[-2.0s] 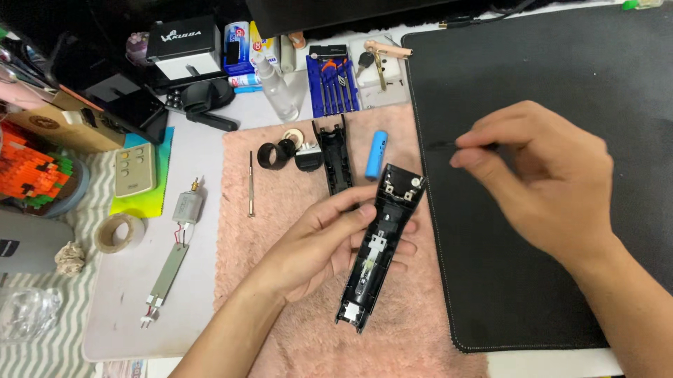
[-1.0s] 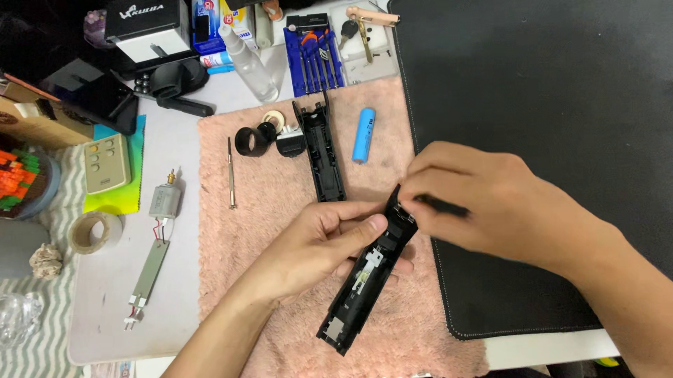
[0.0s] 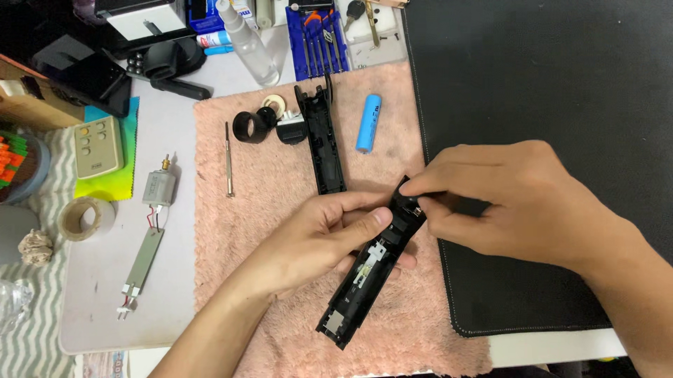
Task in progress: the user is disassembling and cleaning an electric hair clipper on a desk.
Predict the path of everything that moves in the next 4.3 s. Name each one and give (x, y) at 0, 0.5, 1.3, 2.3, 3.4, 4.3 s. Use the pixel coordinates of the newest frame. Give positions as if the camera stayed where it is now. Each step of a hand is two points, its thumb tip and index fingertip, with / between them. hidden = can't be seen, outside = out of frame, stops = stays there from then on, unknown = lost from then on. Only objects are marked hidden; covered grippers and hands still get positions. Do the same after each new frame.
black clipper front housing with copper switch: (373, 262) (373, 264) (383, 257) (382, 246) (376, 237) (377, 211)
small black cleaning brush: (442, 198) (457, 212) (450, 185) (457, 156) (454, 148) (445, 214)
small metal spring bracket: (410, 207) (412, 201) (410, 191) (401, 144) stops
left hand: (390, 216)/(415, 204) (391, 223)/(414, 204) (388, 222)/(401, 194) (378, 214)/(396, 191) (371, 207)/(385, 182) (361, 203)/(362, 147)
right hand: (419, 200)/(405, 193) (442, 217)/(419, 217) (431, 198)/(433, 199) (446, 165)/(436, 160) (433, 158)/(437, 162) (412, 221)/(447, 229)

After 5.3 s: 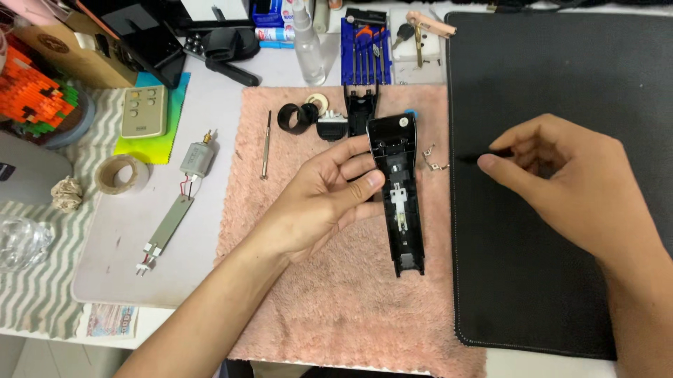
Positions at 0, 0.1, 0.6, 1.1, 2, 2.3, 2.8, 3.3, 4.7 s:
black clipper front housing with copper switch: (400, 194) (402, 201) (370, 208) (285, 212) (282, 212) (266, 214) (288, 201) (294, 204) (280, 215)
small clear spray bottle: (308, 48) (308, 48) (308, 48) (308, 48) (310, 45) outside (519, 142) (531, 158) (404, 184)
left hand: (380, 181)/(391, 143) (381, 181)/(393, 142) (333, 176)/(351, 140) (237, 202)/(247, 165) (228, 200)/(240, 160) (214, 195)/(226, 161) (289, 185)/(265, 145) (334, 174)/(287, 142) (285, 287)/(252, 196)
right hand: (485, 163)/(494, 159) (490, 157)/(493, 149) (481, 128)/(481, 110) (320, 123)/(319, 68) (280, 70)/outside (309, 18)/outside (527, 122)/(519, 52) (536, 136)/(538, 75) (391, 213)/(364, 166)

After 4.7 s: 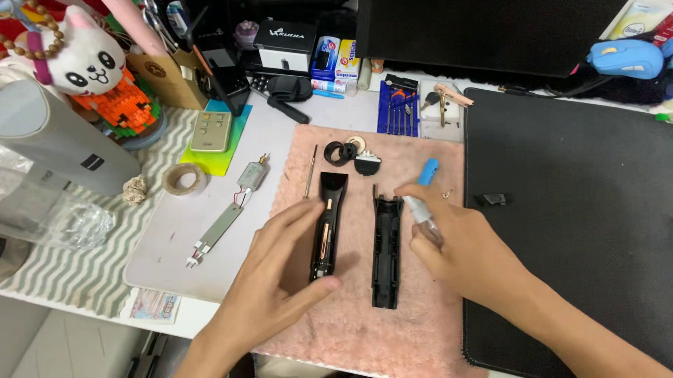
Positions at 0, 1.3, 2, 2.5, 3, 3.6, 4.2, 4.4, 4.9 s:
small clear spray bottle: (425, 218) (433, 289) (351, 208) (391, 175) (484, 215) (459, 245) (492, 270) (477, 259) (509, 270)
black ribbed ring collar: (336, 153) (336, 153) (336, 153) (336, 153) (338, 150) (413, 214) (435, 235) stops
left hand: (339, 281)/(322, 205) (300, 265)/(301, 251) (267, 258)/(284, 232) (289, 210)/(290, 178) (348, 166)/(350, 120) (423, 236)/(424, 202) (426, 265)/(441, 209) (405, 270)/(414, 199) (433, 263)/(463, 215)
right hand: (418, 238)/(399, 198) (426, 306)/(402, 253) (359, 232)/(328, 191) (388, 199)/(368, 153) (460, 227)/(463, 176) (443, 257)/(438, 217) (474, 285)/(464, 240) (463, 276)/(456, 236) (489, 283)/(480, 234)

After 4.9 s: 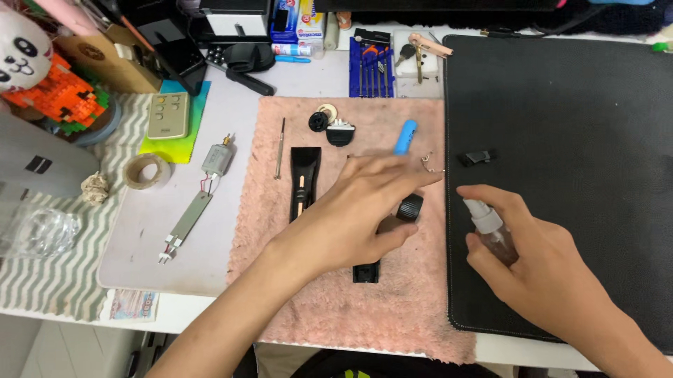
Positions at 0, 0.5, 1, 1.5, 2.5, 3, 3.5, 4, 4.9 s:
small clear spray bottle: (492, 231) (465, 239) (472, 238) (482, 231) (467, 198) (473, 199) (472, 198) (474, 200) (465, 198)
black ribbed ring collar: (410, 207) (408, 221) (408, 221) (405, 217) (298, 125) hidden hidden hidden hidden
black clipper blade plate: (340, 136) (340, 136) (340, 136) (340, 136) (340, 136) (340, 136) (337, 129) (371, 131) (371, 133)
left hand: (411, 233)/(438, 179) (392, 247)/(403, 190) (415, 249)/(420, 180) (413, 230)/(415, 180) (317, 134)/(322, 112) (319, 146)/(338, 110) (342, 136)/(345, 126) (368, 149)/(372, 123) (345, 121)/(337, 123)
right hand: (472, 247)/(462, 195) (449, 254)/(435, 206) (451, 253)/(441, 208) (459, 245)/(456, 193) (442, 210)/(440, 160) (448, 211)/(443, 163) (447, 210)/(445, 160) (448, 212)/(447, 162) (442, 209)/(438, 163)

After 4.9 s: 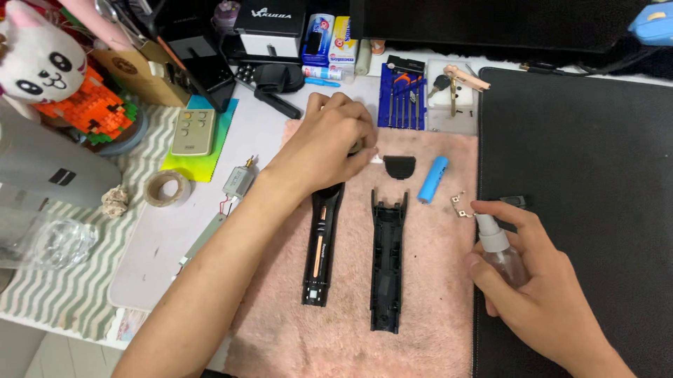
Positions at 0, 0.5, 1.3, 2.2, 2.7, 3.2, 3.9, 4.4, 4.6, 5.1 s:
small clear spray bottle: (501, 253) (502, 255) (490, 259) (435, 159) (393, 138) (424, 149) (361, 78) (340, 93) stops
blue cylindrical battery: (433, 178) (439, 171) (388, 83) (409, 103) stops
left hand: (374, 154)/(365, 156) (461, 182)/(436, 166) (402, 92)/(383, 76) (307, 117)/(315, 116) (300, 118)/(305, 116) (303, 119)/(308, 117) (272, 105)/(280, 98) (281, 106)/(288, 103) (284, 103)/(292, 99) (457, 214)/(474, 178)
right hand: (473, 262)/(472, 210) (480, 264)/(481, 210) (476, 264)/(473, 213) (415, 180)/(401, 139) (376, 162)/(360, 121) (407, 169)/(386, 123) (332, 93)/(335, 15) (347, 79)/(357, 28) (483, 143)/(475, 169) outside

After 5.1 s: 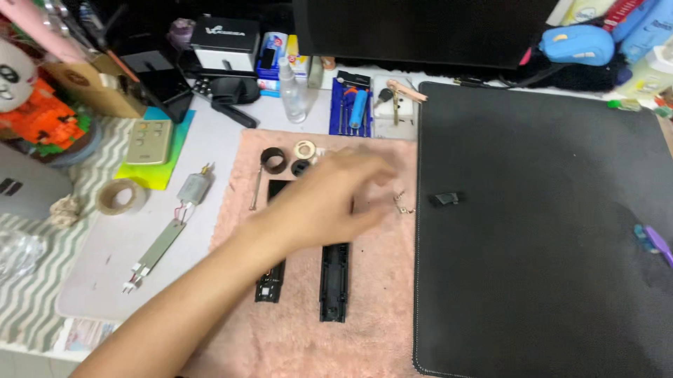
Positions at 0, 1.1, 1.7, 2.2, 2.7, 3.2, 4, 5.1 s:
small black cleaning brush: (446, 198) (427, 240) (406, 254) (400, 265) (395, 259) (401, 251) (385, 269) (384, 255)
small metal spring bracket: (403, 204) (387, 250) (385, 261) (380, 267) (381, 261) (382, 259) hidden hidden
left hand: (391, 210)/(404, 178) (378, 265)/(411, 195) (384, 273)/(400, 192) (373, 254)/(414, 210) (381, 268)/(395, 239) (384, 275)/(377, 250) (383, 278)/(380, 253) (390, 275)/(385, 246)
right hand: outside/(667, 374) (426, 247)/(425, 240) (396, 250)/(400, 248) (390, 259)/(394, 262) (395, 253)/(402, 258) (390, 256)/(396, 246) (389, 270)/(378, 265) (388, 260)/(392, 258)

